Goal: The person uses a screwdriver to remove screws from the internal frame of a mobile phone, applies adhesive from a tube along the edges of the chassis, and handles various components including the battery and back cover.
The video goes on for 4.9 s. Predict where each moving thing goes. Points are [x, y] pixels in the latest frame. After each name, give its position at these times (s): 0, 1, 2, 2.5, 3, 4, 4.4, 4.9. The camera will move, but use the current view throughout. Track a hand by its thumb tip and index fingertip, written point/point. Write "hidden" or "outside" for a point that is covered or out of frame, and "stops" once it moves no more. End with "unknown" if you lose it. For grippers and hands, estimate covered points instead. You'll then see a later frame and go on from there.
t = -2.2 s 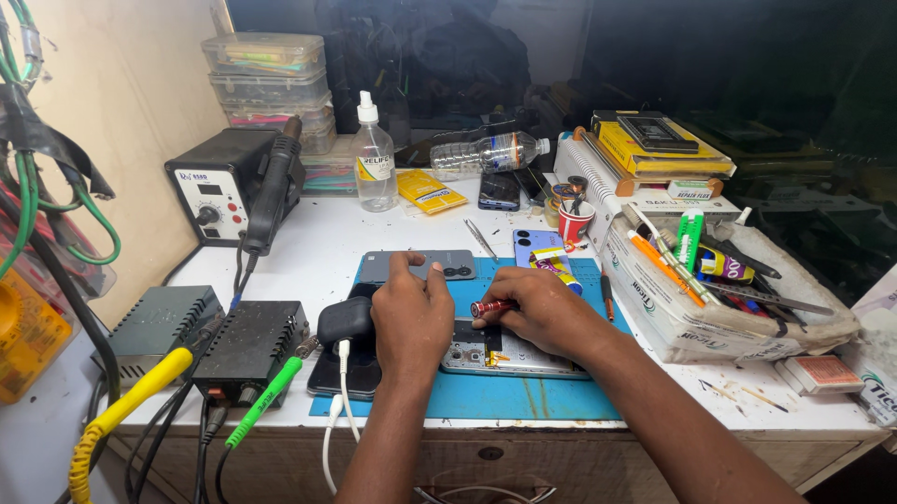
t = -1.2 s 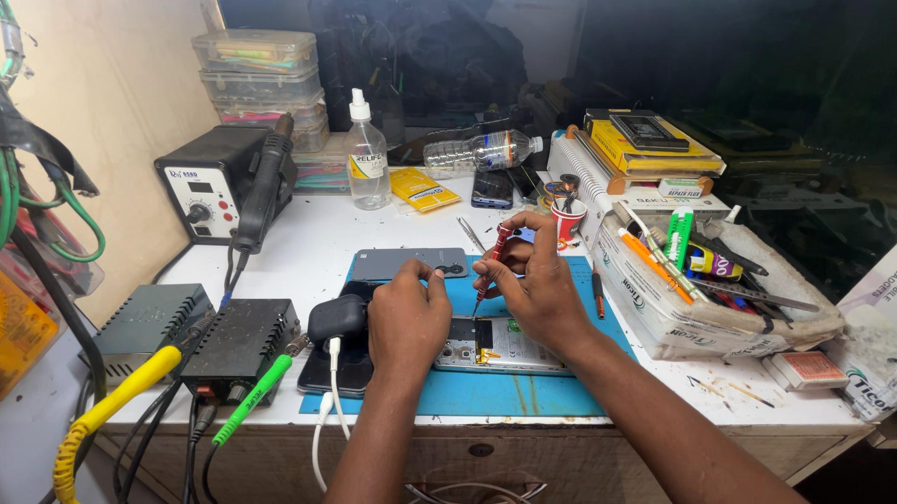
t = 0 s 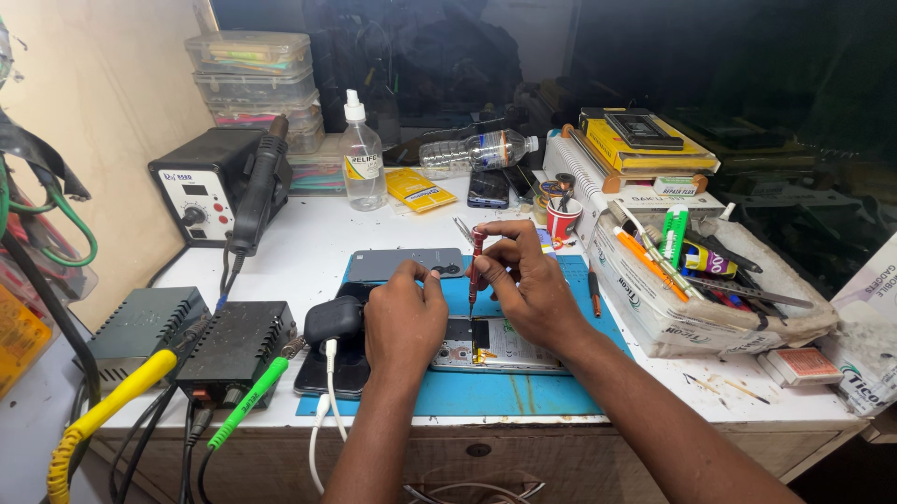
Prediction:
red precision screwdriver: [475, 273] [476, 274] [475, 276] [473, 266] [427, 232] [474, 332] [469, 342] [459, 308]
left hand: [434, 276]/[429, 284] [432, 276]/[427, 284] [432, 277]/[427, 285] [427, 279]/[423, 276] [360, 260]/[381, 262] [357, 255]/[375, 262] stops
right hand: [476, 263]/[487, 234] [473, 274]/[492, 237] [466, 279]/[491, 242] [465, 266]/[489, 219] [415, 255]/[422, 240] [460, 355]/[463, 346] [456, 361]/[460, 356] [460, 327]/[446, 314]

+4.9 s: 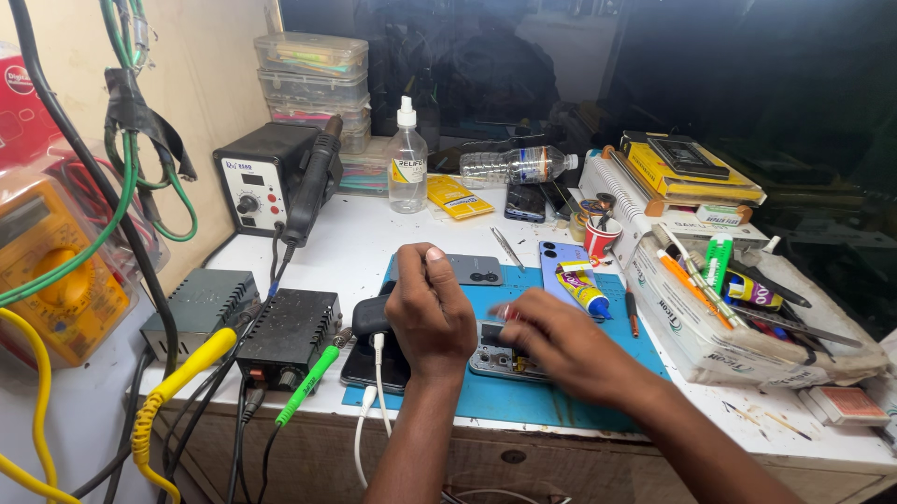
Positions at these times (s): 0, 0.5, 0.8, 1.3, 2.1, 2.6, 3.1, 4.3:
red precision screwdriver: [510, 315] [537, 305] [526, 307] [524, 311] [497, 314] [503, 309] [502, 321] [505, 314]
left hand: [429, 250]/[441, 260] [461, 259]/[459, 261] [481, 283]/[473, 278] [478, 285]/[469, 282] [479, 282]/[469, 282] [474, 282]/[466, 277] [469, 289]/[457, 279] [472, 280]/[464, 277]
right hand: [511, 333]/[497, 319] [529, 295]/[565, 264] [515, 305]/[547, 272] [513, 308]/[545, 274] [500, 325]/[507, 276] [494, 333]/[512, 283] [484, 345]/[507, 294] [494, 336]/[520, 285]

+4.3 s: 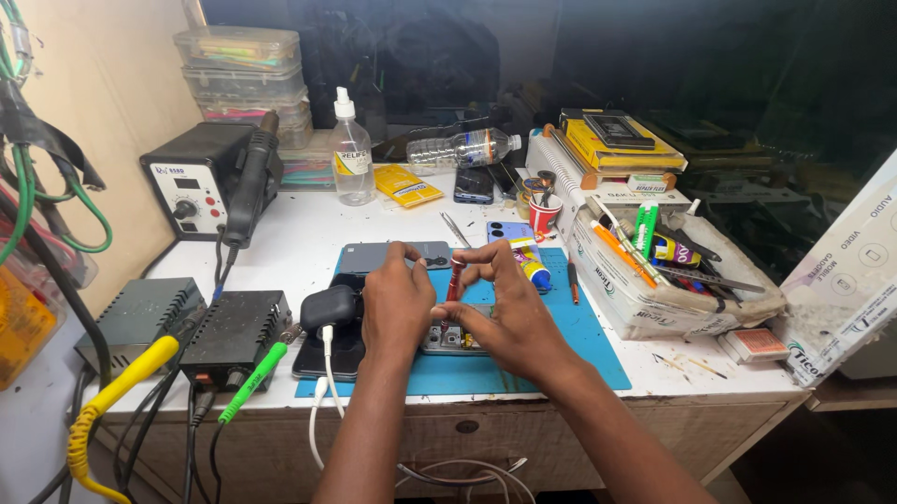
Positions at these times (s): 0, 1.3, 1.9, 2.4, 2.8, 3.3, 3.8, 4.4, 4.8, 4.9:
red precision screwdriver: [453, 291] [417, 231] [426, 213] [474, 301] [476, 310] [476, 312] [486, 251] [494, 282] [489, 287] [488, 288]
left hand: [422, 262]/[414, 260] [359, 228]/[365, 223] [360, 229]/[367, 226] [370, 229]/[378, 230] [373, 228]/[381, 231] [377, 229]/[382, 232] [381, 227]/[385, 233] [435, 250]/[428, 263] stops
right hand: [443, 313]/[464, 261] [409, 243]/[409, 233] [410, 225]/[422, 218] [468, 321]/[471, 310] [467, 330]/[464, 323] [468, 331]/[463, 324] [488, 264]/[469, 264] [487, 284]/[520, 247] [478, 289]/[507, 252] [477, 289]/[506, 251]

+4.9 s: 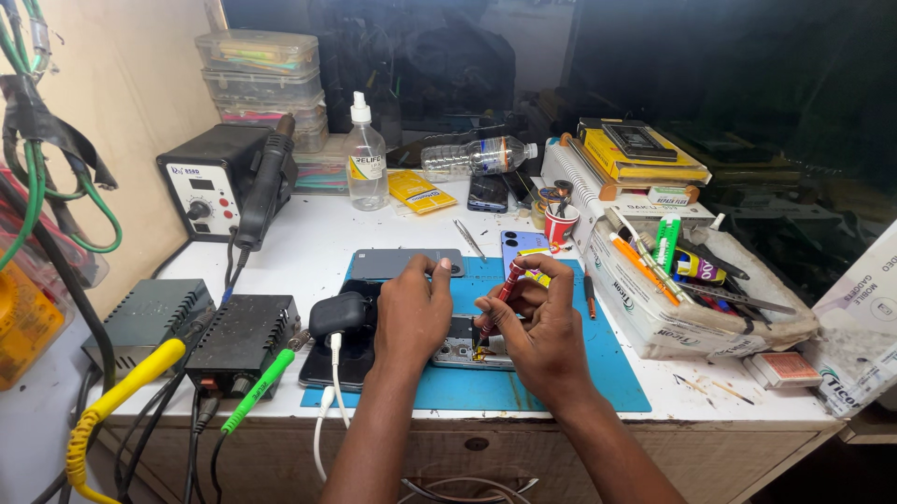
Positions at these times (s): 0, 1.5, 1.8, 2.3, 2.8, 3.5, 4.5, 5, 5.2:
red precision screwdriver: [499, 302] [512, 295] [600, 293] [579, 303] [498, 297] [506, 291] [480, 330] [480, 331] [487, 329]
right hand: [488, 303]/[519, 265] [510, 287]/[545, 252] [588, 287]/[627, 255] [572, 294]/[604, 261] [485, 296]/[515, 257] [496, 287]/[530, 242] [473, 348]/[480, 335] [478, 347]/[477, 336] [476, 347]/[480, 344]

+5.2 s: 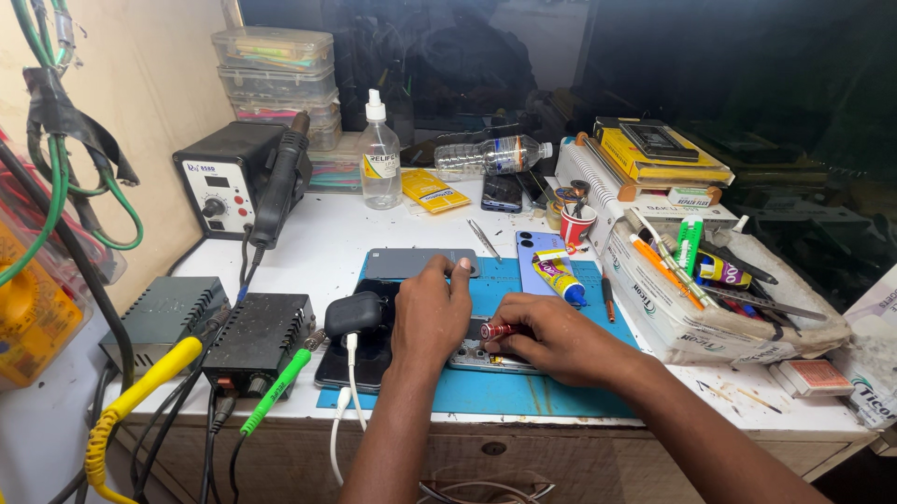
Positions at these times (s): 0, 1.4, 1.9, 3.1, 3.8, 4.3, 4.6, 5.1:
red precision screwdriver: [505, 330] [523, 297] [512, 301] [512, 304] [499, 305] stops
right hand: [493, 349]/[497, 346] [511, 292]/[548, 253] [499, 303]/[532, 260] [500, 295]/[530, 256] [488, 308]/[505, 257] [499, 301]/[515, 262] [500, 301]/[526, 263] [497, 306]/[523, 270]

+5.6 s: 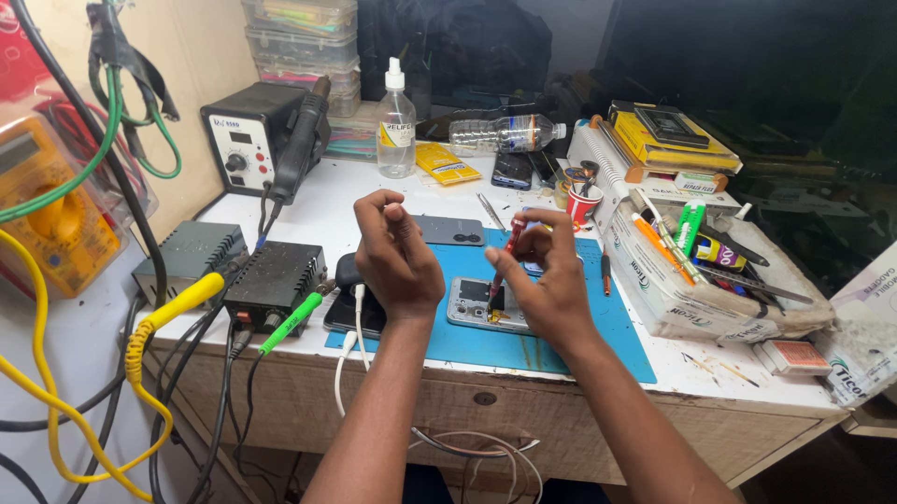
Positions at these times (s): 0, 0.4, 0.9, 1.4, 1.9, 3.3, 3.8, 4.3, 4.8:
red precision screwdriver: [505, 260] [467, 202] [438, 213] [598, 253] [610, 288] [611, 270] [634, 260] [627, 260] [625, 263]
left hand: [391, 201]/[402, 202] [399, 197]/[406, 200] [406, 194]/[415, 201] [486, 211]/[469, 239] [488, 214]/[472, 244] [495, 214]/[467, 261] [491, 216]/[467, 250] stops
right hand: [496, 252]/[520, 214] [449, 212]/[459, 206] [438, 225]/[448, 220] [579, 265]/[589, 260] [587, 301]/[595, 295] [596, 276]/[592, 269] [626, 251]/[676, 233] [617, 252]/[664, 232] [613, 253]/[659, 232]

